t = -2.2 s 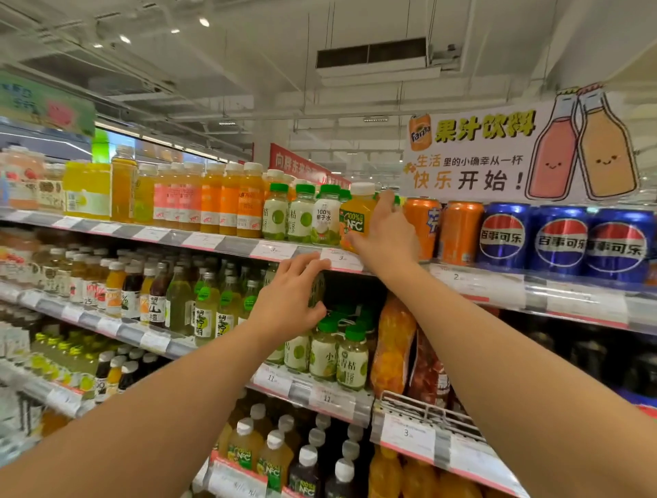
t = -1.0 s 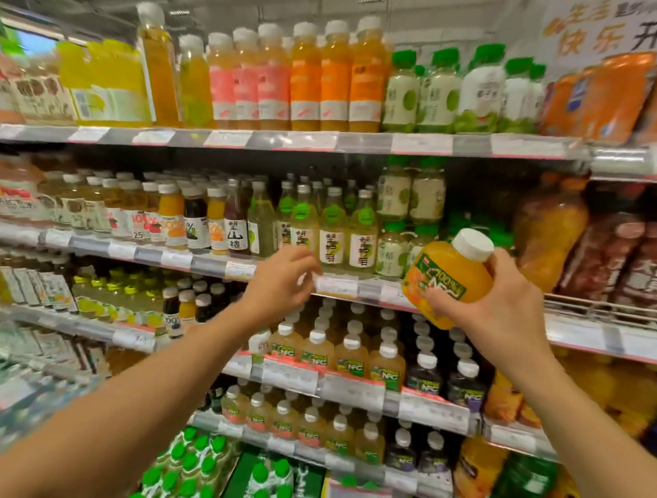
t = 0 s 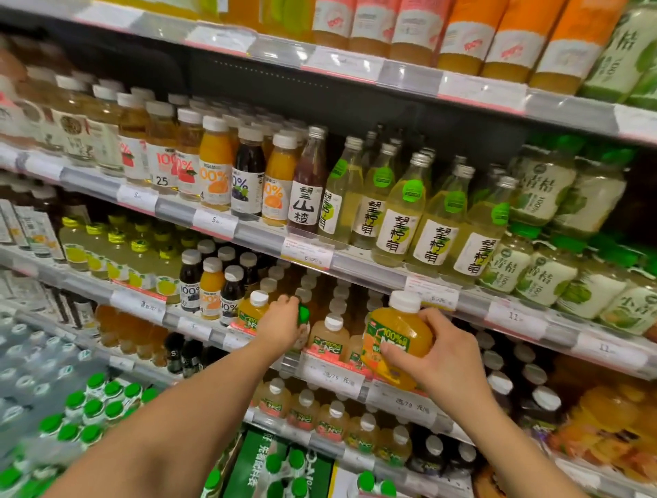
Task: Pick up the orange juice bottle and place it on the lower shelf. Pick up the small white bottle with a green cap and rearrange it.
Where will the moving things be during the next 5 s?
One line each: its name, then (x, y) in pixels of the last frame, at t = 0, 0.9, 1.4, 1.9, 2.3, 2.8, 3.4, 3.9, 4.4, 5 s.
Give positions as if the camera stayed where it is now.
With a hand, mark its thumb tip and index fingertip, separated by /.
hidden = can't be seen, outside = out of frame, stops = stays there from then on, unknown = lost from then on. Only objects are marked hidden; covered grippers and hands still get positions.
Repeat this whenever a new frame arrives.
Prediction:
orange NFC juice bottle with white cap: (395, 342) (292, 322) (287, 325) (289, 329) (303, 326) stops
small white bottle with green cap: (299, 331) (220, 347) (208, 381) (229, 372) (285, 363) (445, 381) (647, 352) outside outside outside
left hand: (303, 325)/(297, 306) (228, 341)/(213, 318) (219, 373)/(201, 353) (241, 364)/(226, 341) (301, 344)/(275, 331) (465, 381)/(463, 352) (617, 220)/(631, 170) (579, 204)/(617, 139) (591, 208)/(617, 139) (597, 212)/(623, 144)
right hand: (380, 347)/(407, 329) (292, 334)/(305, 308) (286, 334)/(302, 314) (302, 333)/(303, 308) (320, 376)/(307, 340) (420, 413)/(436, 357) (627, 374)/(652, 325) outside outside outside

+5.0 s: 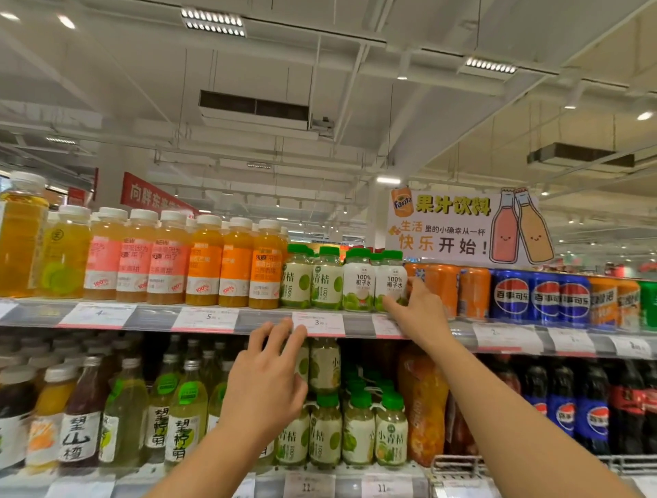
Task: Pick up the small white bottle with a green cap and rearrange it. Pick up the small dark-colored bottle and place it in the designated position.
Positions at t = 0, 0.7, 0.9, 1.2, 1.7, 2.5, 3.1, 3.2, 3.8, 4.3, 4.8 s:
small dark juice bottle with white label: (10, 423) (10, 423) (10, 423) (10, 423) (10, 423) (10, 423) (10, 423) (10, 423) outside outside outside
left hand: (299, 384)/(300, 336) (305, 385)/(302, 327) (295, 425)/(289, 372) outside outside outside outside outside outside outside outside
right hand: (390, 294)/(400, 288) (385, 296)/(399, 293) (388, 298)/(406, 294) (385, 299)/(400, 294) (315, 372)/(307, 359) outside/(7, 405) outside outside outside outside outside

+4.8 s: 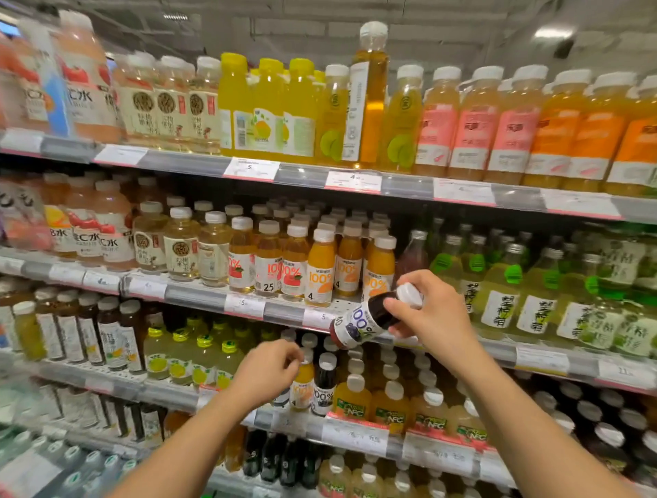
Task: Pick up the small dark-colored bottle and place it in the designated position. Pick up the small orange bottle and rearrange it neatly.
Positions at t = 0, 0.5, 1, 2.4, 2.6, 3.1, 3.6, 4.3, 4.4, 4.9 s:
small dark juice bottle with white label: (374, 317) (359, 370) (343, 374) (298, 385) stops
small orange juice bottle with white label: (303, 382) (304, 374) (298, 378) (237, 406) (240, 408) (244, 412) (277, 415) (360, 436) (364, 436) (371, 432)
left hand: (297, 360)/(304, 356) (304, 373)/(302, 348) (296, 373)/(307, 357) (238, 391)/(236, 370) (240, 395)/(239, 372) (245, 396)/(244, 375) (283, 397)/(282, 375) (285, 359)/(283, 346) (288, 361)/(286, 345) (293, 361)/(291, 347)
right hand: (388, 302)/(397, 289) (379, 359)/(388, 350) (351, 362)/(357, 350) (305, 363)/(297, 360) (305, 364)/(297, 358) (302, 360)/(299, 342) (263, 448)/(282, 399) (337, 450)/(357, 422) (342, 452)/(360, 424) (350, 448)/(368, 423)

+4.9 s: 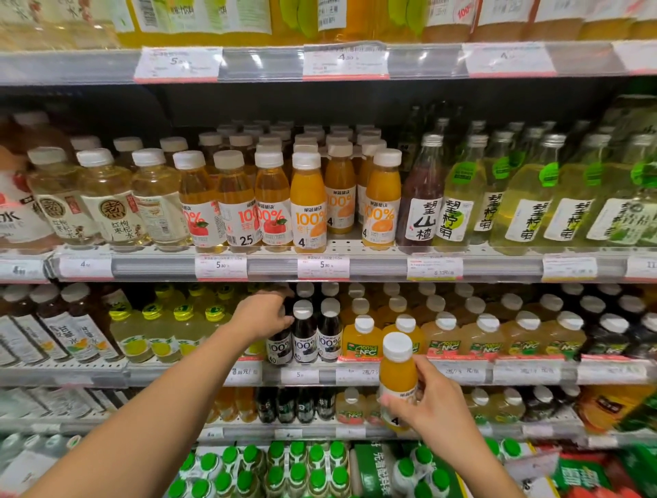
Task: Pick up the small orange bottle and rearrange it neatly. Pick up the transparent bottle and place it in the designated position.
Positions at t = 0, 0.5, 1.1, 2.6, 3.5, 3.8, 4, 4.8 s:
small orange juice bottle with white label: (398, 379) (428, 381) (433, 381) (347, 208) stops
left hand: (292, 316)/(286, 301) (332, 317)/(335, 305) (340, 322)/(340, 298) (302, 304)/(301, 269) (302, 313)/(304, 275) (302, 294)/(303, 251) (288, 247)/(291, 198) (233, 139)/(225, 86)
right hand: (378, 401)/(393, 370) (408, 404)/(424, 369) (414, 405)/(428, 364) (329, 214)/(364, 185) (340, 222)/(357, 209) (360, 221)/(371, 210) (372, 187)/(375, 168) outside

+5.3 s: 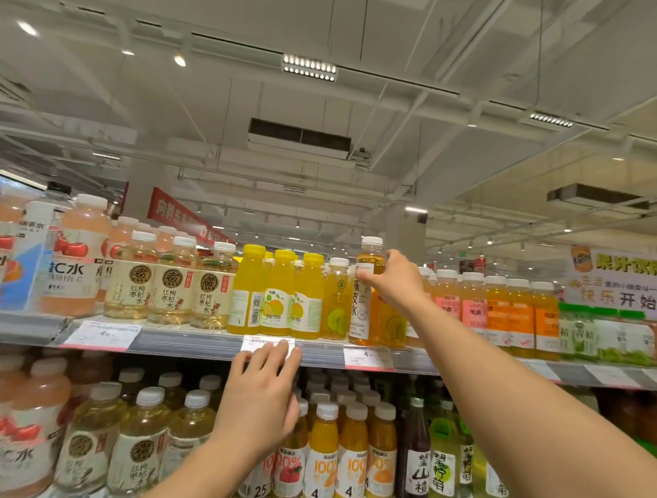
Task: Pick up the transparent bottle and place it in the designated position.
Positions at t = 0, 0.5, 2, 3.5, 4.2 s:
tall transparent bottle of amber drink: (366, 292) (376, 294) outside outside outside
left hand: (289, 405)/(291, 362) (290, 408)/(290, 359) outside outside outside
right hand: (351, 272)/(376, 267) (365, 282)/(387, 264) outside/(252, 457) outside outside

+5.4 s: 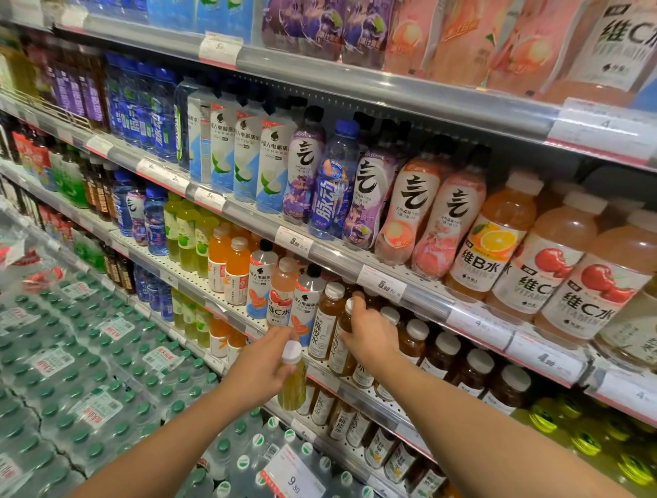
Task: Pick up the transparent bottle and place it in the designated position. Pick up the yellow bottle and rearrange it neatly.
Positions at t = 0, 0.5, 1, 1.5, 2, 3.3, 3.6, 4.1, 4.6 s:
tall transparent bottle of amber drink: (345, 339) (345, 341) (347, 341) (356, 329) (356, 329) hidden hidden hidden hidden
yellow drink bottle with white cap: (292, 377) (302, 379) (312, 378) (353, 378) outside hidden hidden hidden hidden
left hand: (297, 368)/(298, 344) (307, 369)/(309, 344) (316, 366)/(317, 342) (360, 356)/(354, 338) outside/(644, 418) unknown
right hand: (343, 329)/(358, 294) (353, 308)/(358, 310) (362, 314)/(356, 306) (373, 355)/(373, 326) (595, 475)/(590, 404) unknown

